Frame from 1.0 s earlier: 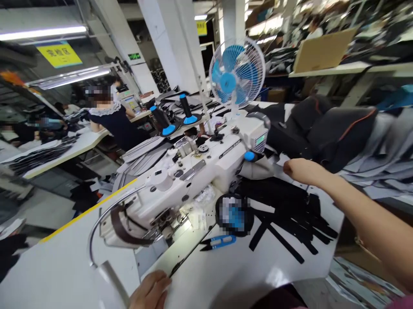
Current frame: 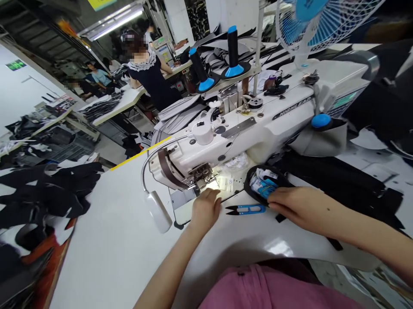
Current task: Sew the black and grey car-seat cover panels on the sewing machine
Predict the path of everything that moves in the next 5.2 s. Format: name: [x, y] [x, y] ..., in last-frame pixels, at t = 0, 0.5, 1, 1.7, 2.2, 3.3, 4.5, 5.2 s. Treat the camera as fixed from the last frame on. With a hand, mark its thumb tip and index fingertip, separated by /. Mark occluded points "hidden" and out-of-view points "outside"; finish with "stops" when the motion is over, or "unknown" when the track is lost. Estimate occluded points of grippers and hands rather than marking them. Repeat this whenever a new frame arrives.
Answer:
blue-capped screwdriver: [321, 121] [321, 121] [325, 113] [356, 118] [384, 112] hidden hidden hidden
grey fabric tool pouch: [321, 141] [321, 141] [321, 141] [333, 134] [332, 132] [286, 152] hidden hidden
left hand: [219, 201]/[220, 193] [217, 193]/[217, 185] [242, 195]/[243, 190] [333, 143]/[327, 139] [340, 143]/[324, 135] [229, 201]/[238, 198] [212, 192]/[215, 194] [215, 190]/[218, 193]
right hand: [271, 201]/[276, 210] [332, 133]/[318, 133] [344, 121]/[330, 113] [371, 133]/[359, 134] [404, 124]/[382, 127] unknown

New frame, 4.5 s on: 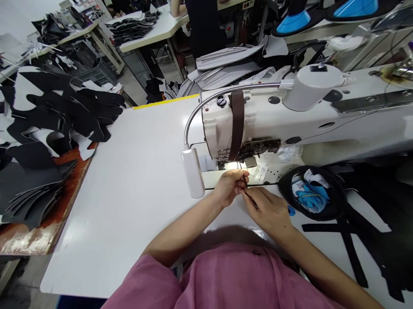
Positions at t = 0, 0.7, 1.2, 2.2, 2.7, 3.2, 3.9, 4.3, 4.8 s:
right hand: [245, 193]/[245, 195] [256, 186]/[254, 198] [244, 192]/[254, 204] [260, 159]/[261, 162] [260, 158]/[260, 160] [259, 159]/[259, 161] [257, 160]/[258, 163] [244, 197]/[260, 199] [247, 194]/[254, 197]

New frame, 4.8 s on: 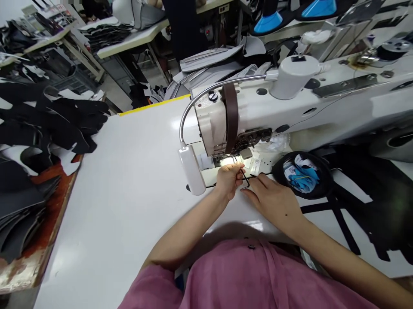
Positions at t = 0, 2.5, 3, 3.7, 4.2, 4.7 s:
curved black and grey panel: hidden hidden hidden [166, 158] [171, 146] [169, 144]
small dark panel with grey backing: hidden hidden hidden outside [146, 205] [173, 196]

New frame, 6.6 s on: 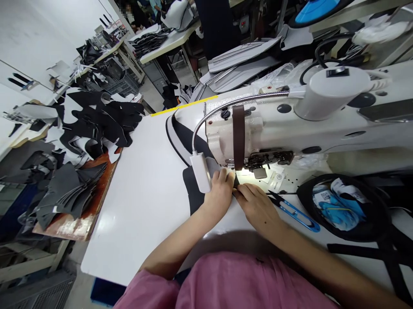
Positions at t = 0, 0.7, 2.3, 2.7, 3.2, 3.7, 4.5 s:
curved black and grey panel: [185, 139] [195, 118] [193, 132] [192, 137] stops
small dark panel with grey backing: [195, 185] [205, 176] [184, 181] [190, 189] [188, 190] [186, 188] [187, 192]
small white label: hidden hidden [236, 180] [235, 189] [236, 189] [231, 189] [229, 190]
left hand: [227, 184]/[232, 179] [228, 171]/[230, 177] [219, 179]/[222, 171] [228, 190]/[233, 188] [230, 190]/[232, 181] [224, 184]/[226, 178] [225, 182]/[226, 176]
right hand: [240, 196]/[233, 193] [235, 193]/[227, 179] [235, 180]/[236, 182] [236, 190]/[236, 188] [240, 194]/[238, 185] [233, 192]/[230, 183] [231, 187]/[234, 193]

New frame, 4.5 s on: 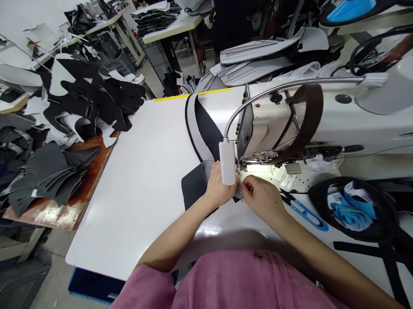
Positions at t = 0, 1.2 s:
left hand: [237, 176]/[238, 171] [241, 167]/[241, 163]
right hand: [242, 182]/[244, 189] [252, 187]/[247, 184]

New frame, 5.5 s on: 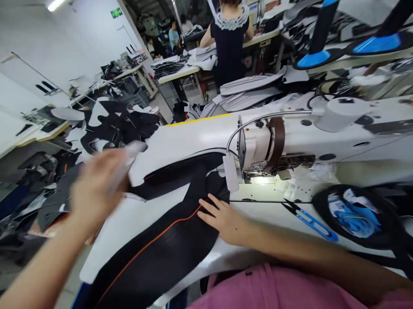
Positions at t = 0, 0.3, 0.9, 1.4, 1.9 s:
curved black and grey panel: [181, 170] [190, 167] [196, 168] stops
black panel with orange piping: [155, 253] [181, 257] [208, 249] [214, 248] [217, 246]
long tapered grey-backed panel: [124, 167] [175, 196] [183, 201] [186, 197] [188, 198]
left hand: [137, 182]/[141, 164] [226, 201]/[231, 193] [237, 189]/[243, 183] [244, 185]/[249, 181] [246, 184]/[248, 183]
right hand: [219, 226]/[200, 213] [226, 219]/[214, 215] [243, 228]/[222, 215] [251, 224]/[230, 213] [254, 220]/[231, 212]

